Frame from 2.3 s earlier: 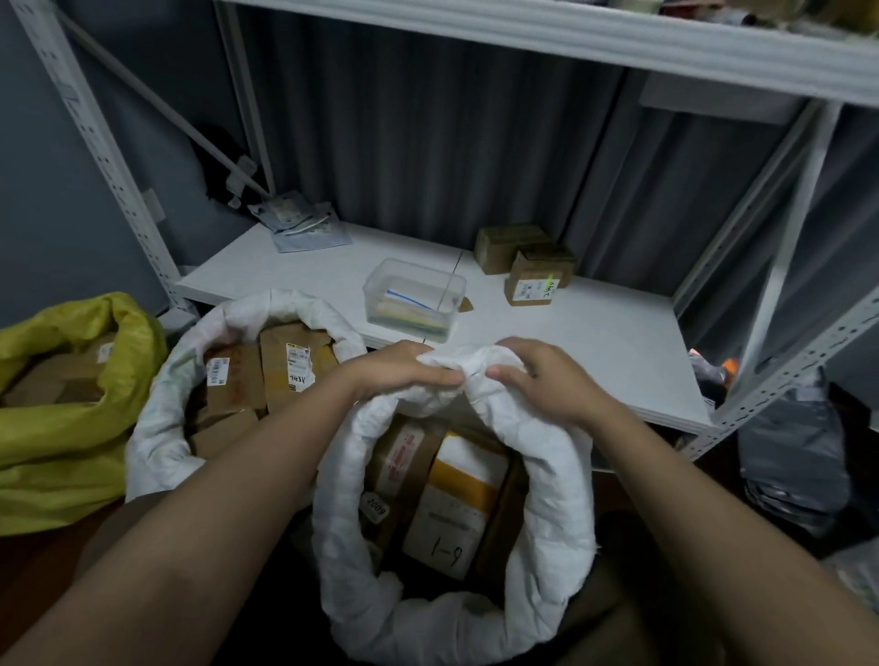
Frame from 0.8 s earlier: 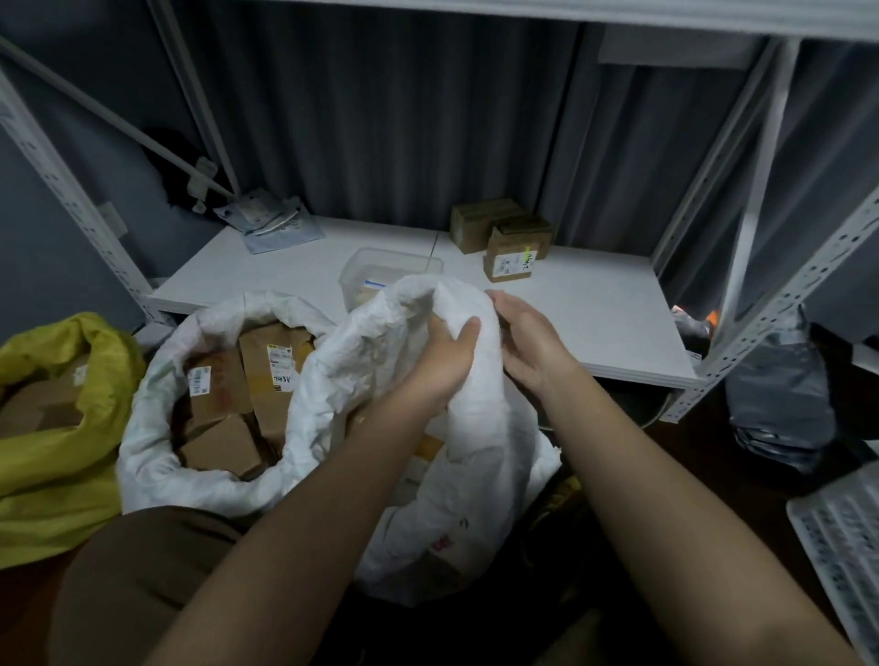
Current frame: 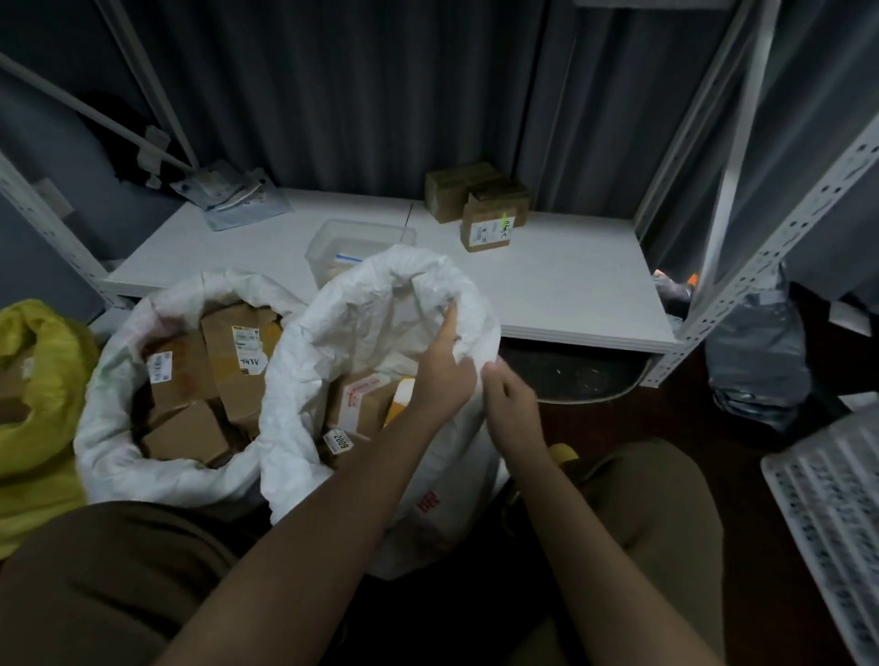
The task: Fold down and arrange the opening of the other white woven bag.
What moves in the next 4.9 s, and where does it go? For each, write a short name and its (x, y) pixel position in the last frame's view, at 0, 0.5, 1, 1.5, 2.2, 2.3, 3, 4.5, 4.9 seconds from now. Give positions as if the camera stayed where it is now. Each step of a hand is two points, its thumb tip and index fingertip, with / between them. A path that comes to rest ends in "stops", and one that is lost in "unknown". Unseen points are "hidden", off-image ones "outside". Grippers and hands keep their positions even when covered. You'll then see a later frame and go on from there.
white woven bag with red print: (382, 405) (380, 405) (401, 412) (409, 408) (399, 427) (399, 431) (397, 455) (382, 508) (384, 498)
left hand: (467, 348)/(451, 301) (482, 406)/(446, 349) (384, 397)/(375, 368) (339, 378)/(308, 366) (260, 360)/(241, 382) (272, 361)/(257, 376) (249, 383)/(256, 391) (353, 362)/(351, 380) (394, 357)/(381, 368)
right hand: (487, 363)/(474, 361) (481, 361)/(467, 366) (502, 391)/(499, 375) (481, 387)/(515, 343) (563, 375)/(555, 379) (561, 371)/(553, 378) (478, 392)/(482, 345) (391, 392)/(398, 399) (415, 355)/(412, 374)

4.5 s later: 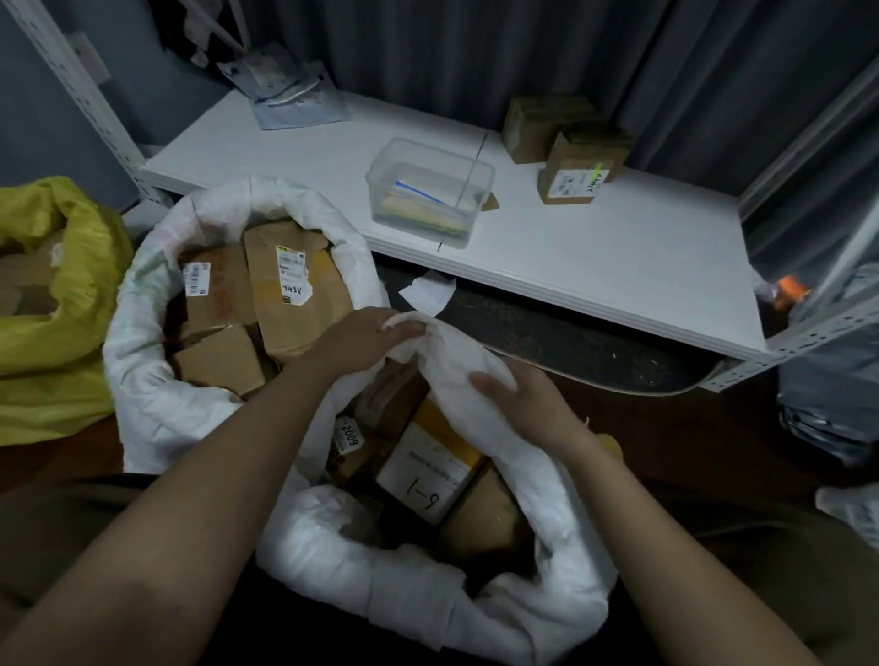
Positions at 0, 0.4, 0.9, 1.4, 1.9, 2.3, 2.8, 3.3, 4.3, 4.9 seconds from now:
white woven bag with red print: (437, 494) (445, 487) (417, 439) (428, 410) (442, 399) (445, 391) (467, 387) (462, 389) (455, 417) (450, 410)
left hand: (424, 320)/(415, 339) (481, 327)/(456, 333) (548, 385)/(481, 338) (560, 347)/(489, 323) (571, 344)/(515, 297) (574, 377)/(546, 304) (574, 410)/(563, 363) (547, 430)/(555, 405) (469, 433)/(461, 398) (377, 386)/(335, 384)
right hand: (468, 367)/(469, 374) (505, 329)/(494, 348) (534, 337)/(512, 338) (577, 373)/(559, 368) (570, 403)/(600, 384) (587, 372)/(585, 349) (585, 380)/(575, 362) (544, 386)/(559, 386) (503, 417)/(475, 381) unknown

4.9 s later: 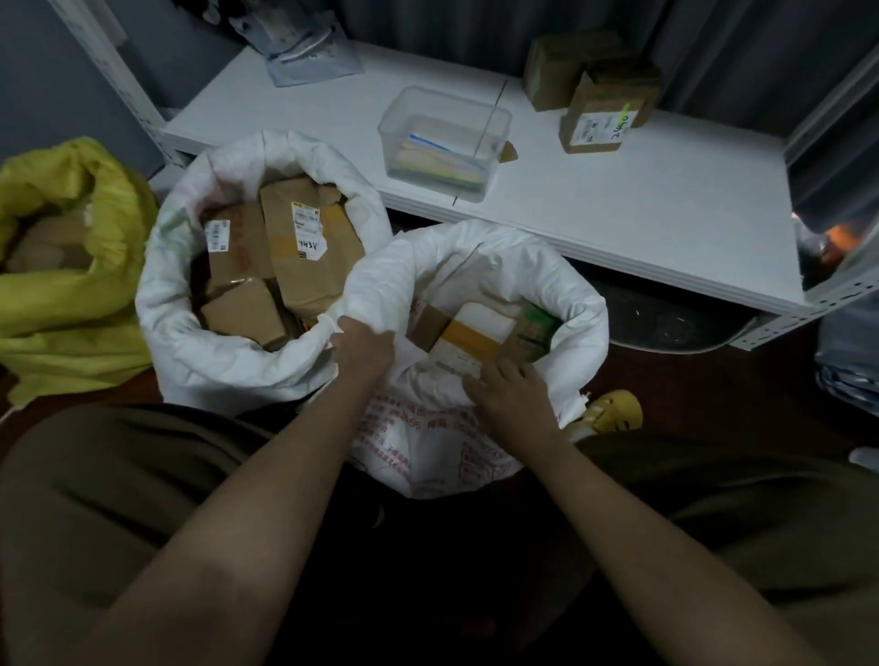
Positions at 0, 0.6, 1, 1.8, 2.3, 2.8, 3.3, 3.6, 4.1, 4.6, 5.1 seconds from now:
white woven bag with red print: (460, 357) (472, 335) (481, 336) (488, 313) (487, 346) (486, 343) (492, 346) (515, 345) (515, 337) (537, 320) (492, 310)
left hand: (388, 333)/(348, 332) (366, 327)/(380, 332) (418, 304)/(351, 298) (355, 256)/(364, 262) (408, 295)/(368, 257) (456, 253)/(455, 210) (476, 266)/(454, 226) (503, 223)/(518, 200) (489, 211)/(459, 189) (462, 237)/(439, 211) (441, 287)/(442, 244)

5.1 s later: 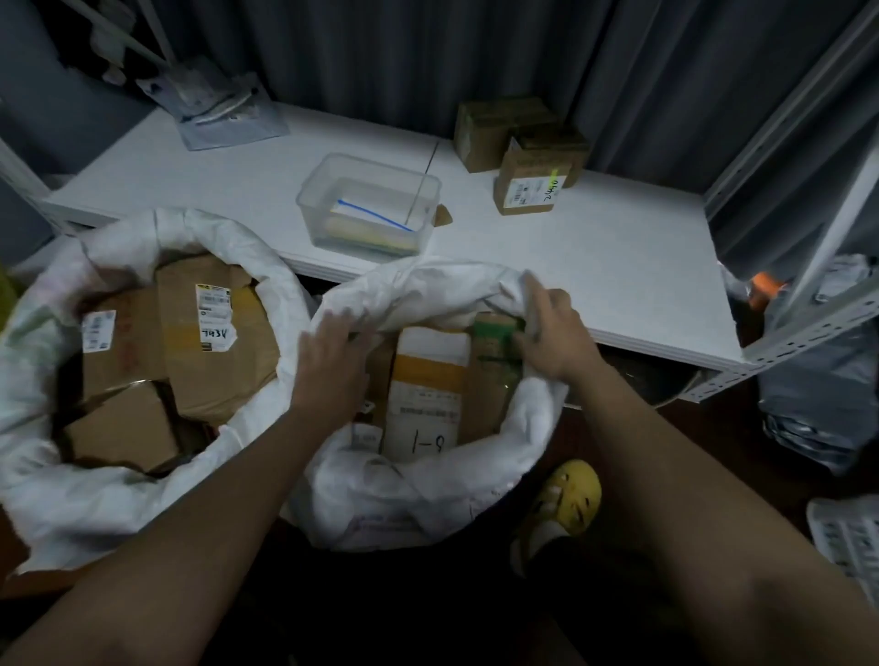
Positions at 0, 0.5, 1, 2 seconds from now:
white woven bag with red print: (426, 408) (425, 391) (455, 404) (418, 453)
left hand: (366, 383)/(365, 333) (445, 385)/(475, 355) (469, 389)/(510, 374) (313, 375)/(296, 349)
right hand: (516, 333)/(526, 278) (462, 450)/(456, 409) (543, 516)/(540, 488) (408, 441)/(426, 405)

